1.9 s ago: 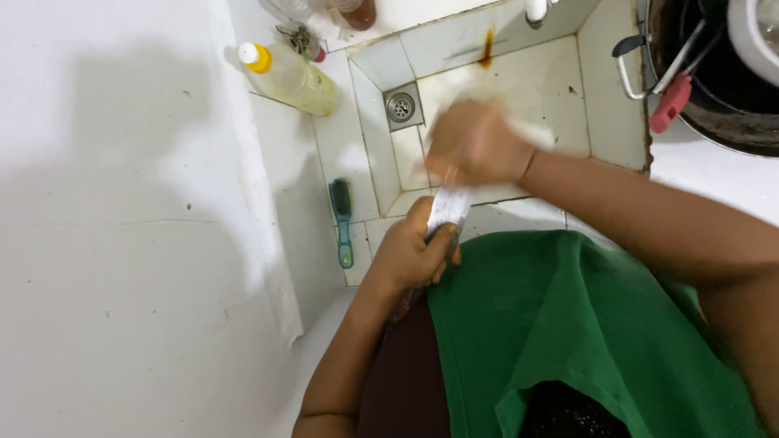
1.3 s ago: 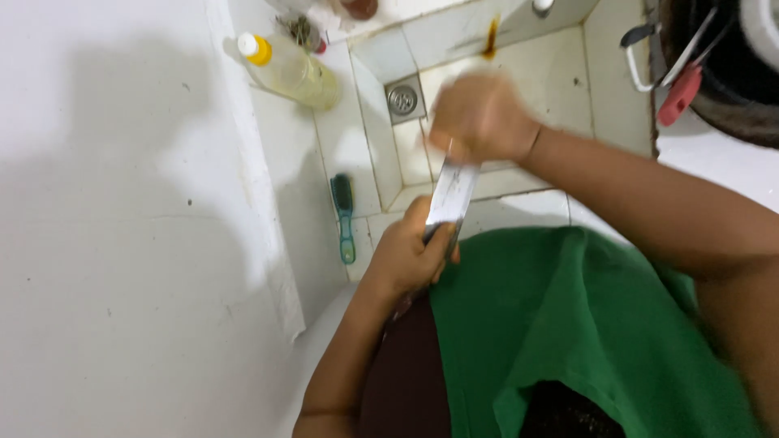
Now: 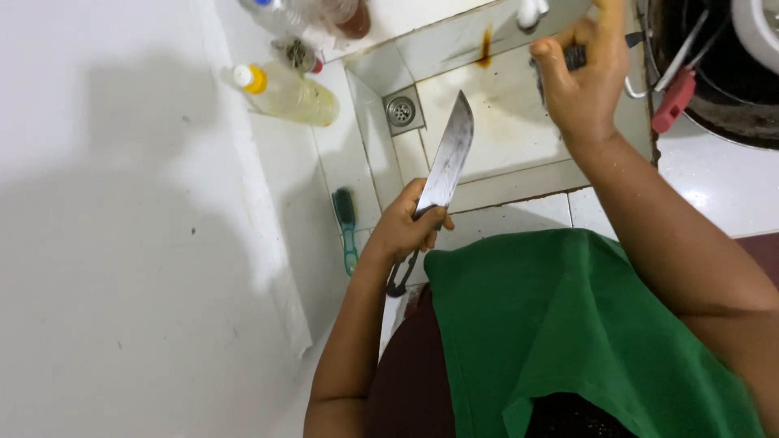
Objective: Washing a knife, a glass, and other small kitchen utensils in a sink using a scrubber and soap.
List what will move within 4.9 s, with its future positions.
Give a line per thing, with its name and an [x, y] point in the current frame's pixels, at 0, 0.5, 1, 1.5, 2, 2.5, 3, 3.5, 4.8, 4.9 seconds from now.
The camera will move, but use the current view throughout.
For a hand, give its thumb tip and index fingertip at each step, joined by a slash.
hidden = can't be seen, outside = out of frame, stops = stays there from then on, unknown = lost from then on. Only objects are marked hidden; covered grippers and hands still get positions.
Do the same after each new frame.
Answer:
large steel knife: [438, 186] [470, 128] [505, 82] [478, 113] [483, 104] [468, 99] [464, 116] [460, 103] [474, 106] [476, 99]
steel wool scrubber: [562, 63] [538, 40] [566, 18] [540, 52] [522, 74] [499, 76] [483, 95] [475, 95] [511, 38] [515, 29]
left hand: [445, 208]/[446, 184] [464, 150]/[473, 131] [506, 100]/[514, 76] [481, 114]/[484, 105] [477, 119]/[473, 87] [478, 116]/[481, 101] [473, 139]/[474, 126] [468, 131]/[464, 130] [465, 91]/[464, 144] [438, 74]/[461, 132]
right hand: [536, 38]/outside [551, 9]/[524, 2] outside [502, 49]/[502, 33] [543, 31]/[508, 37] [485, 95]/[505, 50] [477, 107]/[477, 78] [478, 108]/[472, 82] [506, 44]/[517, 26] [519, 39]/[517, 33]

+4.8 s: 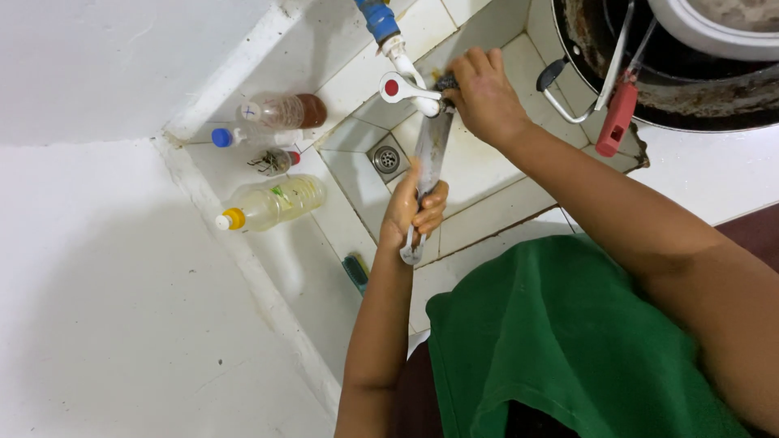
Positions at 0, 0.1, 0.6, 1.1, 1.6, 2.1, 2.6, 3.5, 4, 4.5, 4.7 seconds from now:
large steel knife: [427, 167] [427, 161] [435, 167] [441, 155] [439, 157] [435, 157] [430, 158] [431, 177] [406, 183] [423, 149] [423, 134]
steel wool scrubber: [448, 85] [443, 85] [458, 85] [473, 86] [428, 166] [443, 119] [441, 134] [452, 97] [459, 111] [456, 132] [448, 136]
left hand: [415, 156]/[429, 204] [385, 150]/[423, 194] [385, 157]/[448, 171] [388, 147]/[454, 162] [391, 159]/[443, 180] [392, 154]/[441, 188] [454, 178]/[444, 176] [450, 192]/[430, 211] [425, 187]/[423, 213] [445, 164]/[443, 155] [437, 144]/[433, 135]
right hand: [445, 92]/[450, 73] [451, 91]/[446, 88] [427, 151]/[428, 156] [469, 97]/[478, 70] [427, 165]/[419, 157] [436, 127]/[437, 118] [437, 134]/[434, 132] [443, 98]/[438, 95] [465, 90]/[458, 82] [461, 109]/[445, 128] [451, 148]/[446, 140]

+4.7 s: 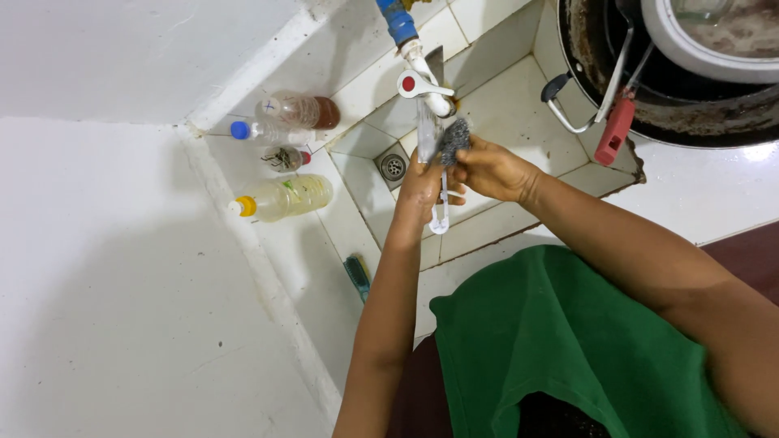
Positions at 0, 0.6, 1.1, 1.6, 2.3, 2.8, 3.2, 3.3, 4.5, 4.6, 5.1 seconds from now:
large steel knife: [430, 141] [450, 140] [452, 160] [423, 228] [428, 156] [448, 154] [450, 162] [453, 166] [462, 171] [459, 175] [424, 160]
steel wool scrubber: [454, 141] [463, 147] [468, 121] [472, 98] [444, 147] [461, 142] [470, 96] [475, 96] [472, 122] [475, 112] [444, 143]
left hand: [442, 151]/[439, 143] [459, 164]/[454, 152] [460, 188]/[465, 183] [435, 256]/[442, 259] [447, 173]/[455, 180] [461, 173]/[459, 184] [465, 188]/[468, 197] [469, 195]/[471, 206] [469, 193]/[472, 205] [466, 201]/[470, 214] [437, 178]/[447, 189]
right hand: [456, 152]/[451, 145] [470, 101]/[437, 142] [448, 103]/[455, 132] [471, 46]/[471, 72] [434, 159]/[432, 161] [443, 147]/[455, 144] [450, 106]/[460, 99] [453, 99]/[463, 95] [454, 129]/[468, 124] [455, 119]/[472, 116] [425, 157]/[436, 147]

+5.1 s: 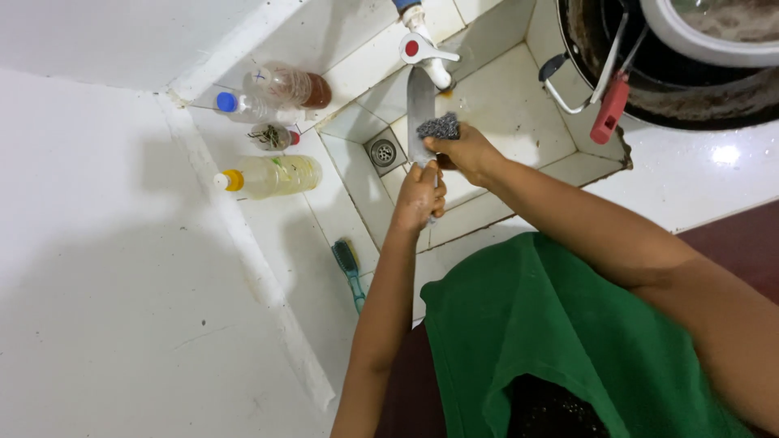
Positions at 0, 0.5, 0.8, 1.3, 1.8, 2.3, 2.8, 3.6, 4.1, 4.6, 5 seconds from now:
large steel knife: [420, 144] [426, 150] [441, 160] [419, 163] [427, 163] [390, 219] [359, 279] [350, 242] [354, 240] [364, 252] [374, 256]
steel wool scrubber: [439, 128] [424, 147] [452, 99] [418, 142] [440, 103] [449, 116] [297, 192] [393, 127] [383, 132] [333, 163] [301, 183]
yellow-capped dish soap bottle: [273, 176] [273, 176] [273, 176] [273, 176] [273, 176] [273, 176] [263, 178] [351, 109] [344, 122] [280, 170] [272, 184]
left hand: [433, 162]/[441, 173] [433, 171]/[436, 180] [447, 182]/[448, 199] [425, 183]/[432, 197] [431, 190]/[431, 206] [397, 246]/[402, 257] [378, 294]/[381, 306] [373, 261]/[379, 265] [376, 257]/[379, 265] [386, 273]/[387, 283] [396, 277]/[396, 287]
right hand: [421, 140]/[432, 132] [430, 144]/[431, 139] [466, 95]/[462, 99] [420, 148]/[419, 145] [446, 105]/[443, 95] [457, 117]/[456, 111] [284, 212]/[238, 147] [369, 158]/[312, 159] [369, 165]/[314, 163] [305, 189]/[266, 149] [288, 204]/[256, 158]

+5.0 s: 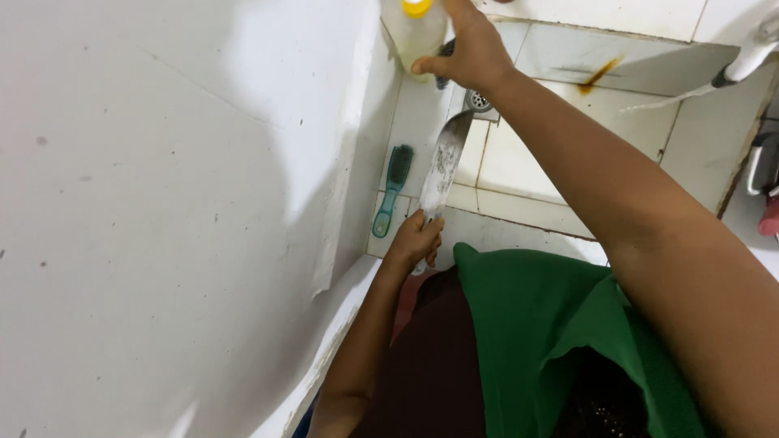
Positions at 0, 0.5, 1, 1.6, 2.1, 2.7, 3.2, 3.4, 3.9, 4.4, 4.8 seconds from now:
large steel knife: [436, 187] [466, 163] [504, 182] [528, 184] [528, 182] [514, 165] [561, 167] [572, 149] [614, 123] [615, 110] [607, 109]
steel wool scrubber: [446, 61] [504, 85] [568, 110] [563, 152] [612, 114] [609, 110] [605, 107] hidden hidden hidden hidden
left hand: [444, 220]/[436, 229] [468, 192]/[462, 198] [500, 214]/[491, 223] [519, 211]/[503, 221] [512, 216]/[497, 220] [508, 196]/[502, 201] [550, 197]/[539, 206] [567, 172]/[551, 182] [607, 149]/[584, 152] [608, 140]/[584, 146] [592, 142]/[576, 151]
right hand: [413, 71]/outside [469, 155]/[470, 139] [572, 97]/[580, 94] [558, 152]/[557, 153] [628, 111]/[615, 116] [523, 151]/[529, 151] [599, 103]/[621, 110] [560, 126]/[575, 139] [628, 105]/[611, 116] [647, 94]/[622, 118] [596, 118]/[602, 122]

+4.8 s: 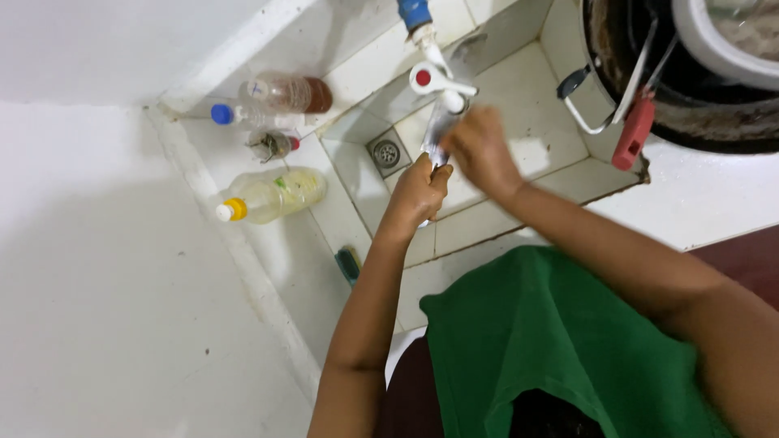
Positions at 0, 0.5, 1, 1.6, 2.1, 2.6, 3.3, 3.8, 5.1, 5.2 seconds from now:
large steel knife: [438, 136] [442, 167] [448, 137] [455, 124] [436, 154] [436, 160] [432, 158] [385, 296] [384, 308] [384, 308]
steel wool scrubber: hidden hidden hidden hidden hidden [483, 129] [485, 121] [449, 114] [473, 110] [478, 97]
left hand: [446, 169]/[444, 179] [446, 201]/[447, 210] [453, 167]/[444, 181] [444, 174]/[448, 178] [439, 185]/[431, 198] [439, 184]/[442, 197] [442, 186]/[443, 186] [399, 309]/[404, 318] [476, 82]/[471, 89] [480, 74]/[477, 76]
right hand: [439, 144]/[443, 146] [461, 108]/[464, 109] [464, 101]/[461, 103] [417, 149]/[430, 146] [464, 87]/[456, 93] [485, 91]/[478, 115] [476, 97]/[478, 107] [429, 97]/[451, 96] outside unknown

